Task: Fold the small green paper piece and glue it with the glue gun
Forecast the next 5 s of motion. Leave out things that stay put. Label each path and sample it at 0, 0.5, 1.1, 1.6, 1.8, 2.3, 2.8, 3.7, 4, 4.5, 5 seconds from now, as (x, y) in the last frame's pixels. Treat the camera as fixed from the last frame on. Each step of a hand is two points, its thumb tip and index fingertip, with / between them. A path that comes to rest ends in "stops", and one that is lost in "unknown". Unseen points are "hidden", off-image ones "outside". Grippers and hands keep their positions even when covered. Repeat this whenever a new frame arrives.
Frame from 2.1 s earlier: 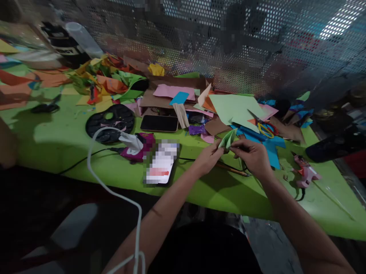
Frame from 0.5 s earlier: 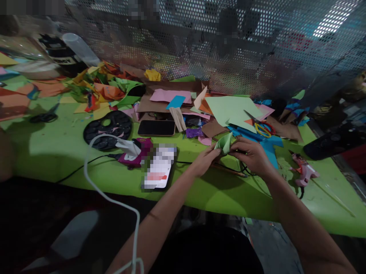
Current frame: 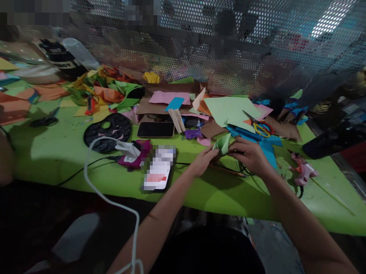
right hand: (228, 153)/(226, 155) (228, 153)/(225, 154) (228, 157)/(225, 156) (224, 158)/(223, 157) (224, 157)/(224, 158) (222, 159)/(224, 160) (222, 158)/(223, 160) (222, 157)/(227, 158) (223, 157)/(226, 157) (225, 152)/(219, 147) (224, 153)/(222, 154)

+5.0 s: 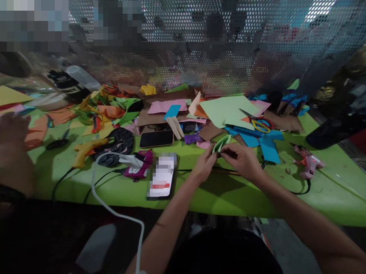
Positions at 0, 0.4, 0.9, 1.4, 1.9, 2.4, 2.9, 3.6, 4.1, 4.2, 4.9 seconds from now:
right hand: (222, 154)/(221, 155) (223, 154)/(223, 154) (224, 154)/(224, 156) (223, 156)/(223, 157) (224, 155)/(223, 156) (223, 155)/(222, 155) (224, 157)/(221, 157) (224, 158)/(222, 159) (223, 157)/(225, 150) (224, 154)/(228, 147) (222, 154)/(224, 154)

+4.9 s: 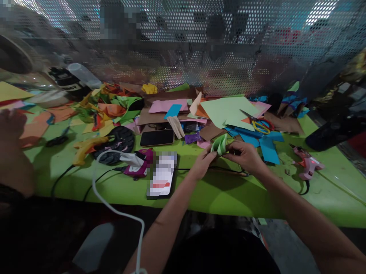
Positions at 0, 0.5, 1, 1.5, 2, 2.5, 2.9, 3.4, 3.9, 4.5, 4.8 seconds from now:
small folded green paper piece: (221, 145) (217, 142) (223, 144) (223, 143) (225, 144) (227, 149) (225, 152) (224, 153) (215, 145) (219, 147) (219, 148)
left hand: (219, 152)/(221, 146) (217, 157)/(220, 147) (219, 155)/(217, 143) (221, 154)/(219, 141) (221, 155)/(219, 142) (223, 157)/(223, 145) (227, 162)/(226, 146) (229, 159)/(226, 149) (216, 150)/(217, 141) (223, 153)/(223, 148) (223, 153)/(223, 148)
right hand: (223, 154)/(225, 154) (226, 150)/(228, 150) (222, 152)/(223, 157) (224, 151)/(229, 159) (228, 149)/(238, 142) (228, 149)/(226, 147) (226, 150)/(225, 148) (230, 147)/(218, 142) (226, 149)/(226, 150) (222, 157)/(221, 158) (221, 157)/(223, 160)

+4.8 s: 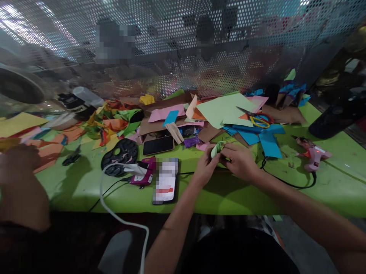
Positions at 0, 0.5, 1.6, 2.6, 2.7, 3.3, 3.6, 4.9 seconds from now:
right hand: (219, 157)/(222, 160) (221, 156)/(220, 161) (225, 154)/(220, 156) (226, 149)/(224, 150) (224, 153)/(221, 155) (225, 155)/(219, 157) (226, 157)/(221, 160) (222, 159)/(219, 160)

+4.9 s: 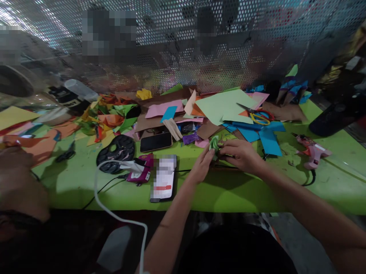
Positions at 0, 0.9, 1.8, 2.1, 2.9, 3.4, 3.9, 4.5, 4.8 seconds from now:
pink glue gun: (315, 151) (315, 151) (314, 152) (324, 148) (282, 151) (244, 163) stops
left hand: (214, 149)/(214, 141) (218, 152)/(221, 150) (215, 154)/(221, 146) stops
right hand: (221, 156)/(218, 157) (221, 153)/(219, 155) (308, 159)/(327, 159) (317, 157)/(340, 154) (285, 161)/(266, 162) (246, 175)/(245, 176) (244, 173)/(242, 174) (243, 173)/(241, 174) (243, 174)/(237, 171)

